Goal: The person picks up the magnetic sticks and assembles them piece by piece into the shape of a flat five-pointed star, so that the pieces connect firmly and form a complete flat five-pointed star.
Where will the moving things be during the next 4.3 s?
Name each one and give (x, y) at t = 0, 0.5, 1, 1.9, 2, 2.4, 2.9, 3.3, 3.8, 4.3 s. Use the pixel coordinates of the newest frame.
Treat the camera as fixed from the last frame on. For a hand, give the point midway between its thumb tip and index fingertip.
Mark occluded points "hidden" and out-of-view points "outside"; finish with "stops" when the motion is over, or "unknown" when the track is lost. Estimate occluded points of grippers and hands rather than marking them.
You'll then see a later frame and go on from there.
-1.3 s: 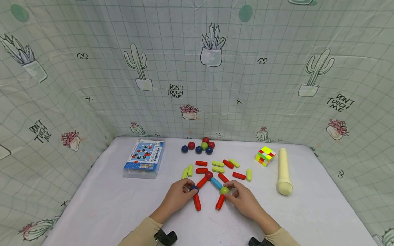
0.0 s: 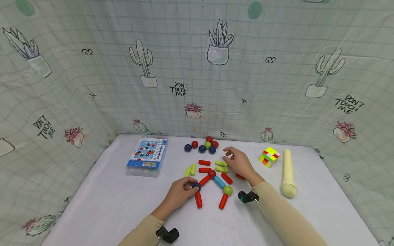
dark blue magnetic ball: (212, 150) (212, 150) (213, 152) (216, 176) (214, 183) (208, 203) (205, 211) stops
right hand: (224, 154) (215, 150) (212, 152) (216, 176) (214, 182) (209, 203) (205, 211) (206, 209) (223, 190) (226, 189)

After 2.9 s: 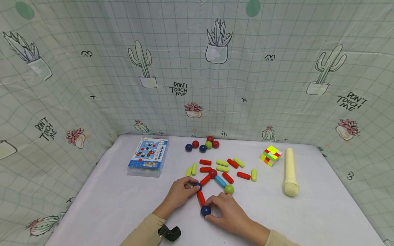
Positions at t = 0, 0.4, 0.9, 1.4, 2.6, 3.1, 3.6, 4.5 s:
dark blue magnetic ball: (189, 148) (189, 148) (189, 148) (189, 148) (188, 147) (187, 154) (199, 167) (216, 208)
left hand: (200, 184) (201, 184) (200, 185) (201, 185) (192, 146) (193, 153) (204, 168) (220, 207)
right hand: (206, 211) (207, 209) (224, 189) (227, 188) stops

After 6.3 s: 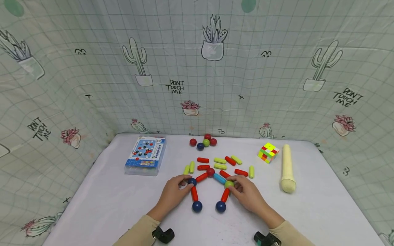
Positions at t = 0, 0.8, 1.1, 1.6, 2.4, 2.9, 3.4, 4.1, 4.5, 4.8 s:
lime green magnetic stick: (251, 172) (253, 172) (254, 172) (257, 180) (235, 191) (208, 203) (210, 208) (210, 207) (207, 210) (208, 211)
right hand: (229, 182) (254, 171) (255, 171) (259, 181) (238, 192) (213, 203) (214, 207) (231, 183) (228, 187) (227, 186)

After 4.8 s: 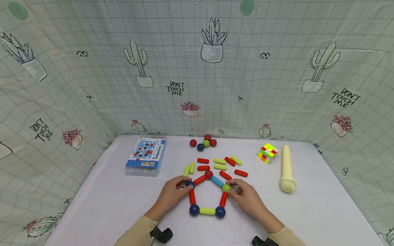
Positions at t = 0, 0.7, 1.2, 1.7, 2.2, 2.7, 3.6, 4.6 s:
red magnetic stick: (241, 173) (241, 173) (241, 173) (241, 173) (241, 178) (239, 196) (233, 208) (233, 208)
left hand: (194, 183) (193, 182) (201, 184) (223, 206) (225, 210) stops
right hand: (227, 187) (228, 185) (240, 176) (241, 172) (241, 177) (237, 195) (234, 198) (230, 176)

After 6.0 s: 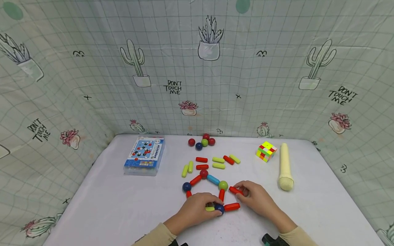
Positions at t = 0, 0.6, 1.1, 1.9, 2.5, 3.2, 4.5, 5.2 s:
red magnetic ball: (212, 141) (212, 141) (212, 141) (212, 141) (212, 141) (212, 141) (221, 154) (235, 169)
right hand: (236, 190) (234, 191) (234, 187) (225, 158) (217, 143) (212, 142) (222, 154) (236, 169)

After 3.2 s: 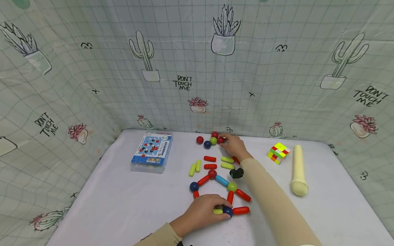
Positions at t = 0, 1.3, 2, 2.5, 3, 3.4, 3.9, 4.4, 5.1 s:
red magnetic ball: (221, 140) (231, 155) (246, 171) (253, 189) (255, 204) (254, 207) (254, 210) (254, 210) (252, 206)
right hand: (221, 141) (231, 154) (246, 171) (251, 187) (254, 202) (253, 204) (246, 195) (247, 196) (251, 200)

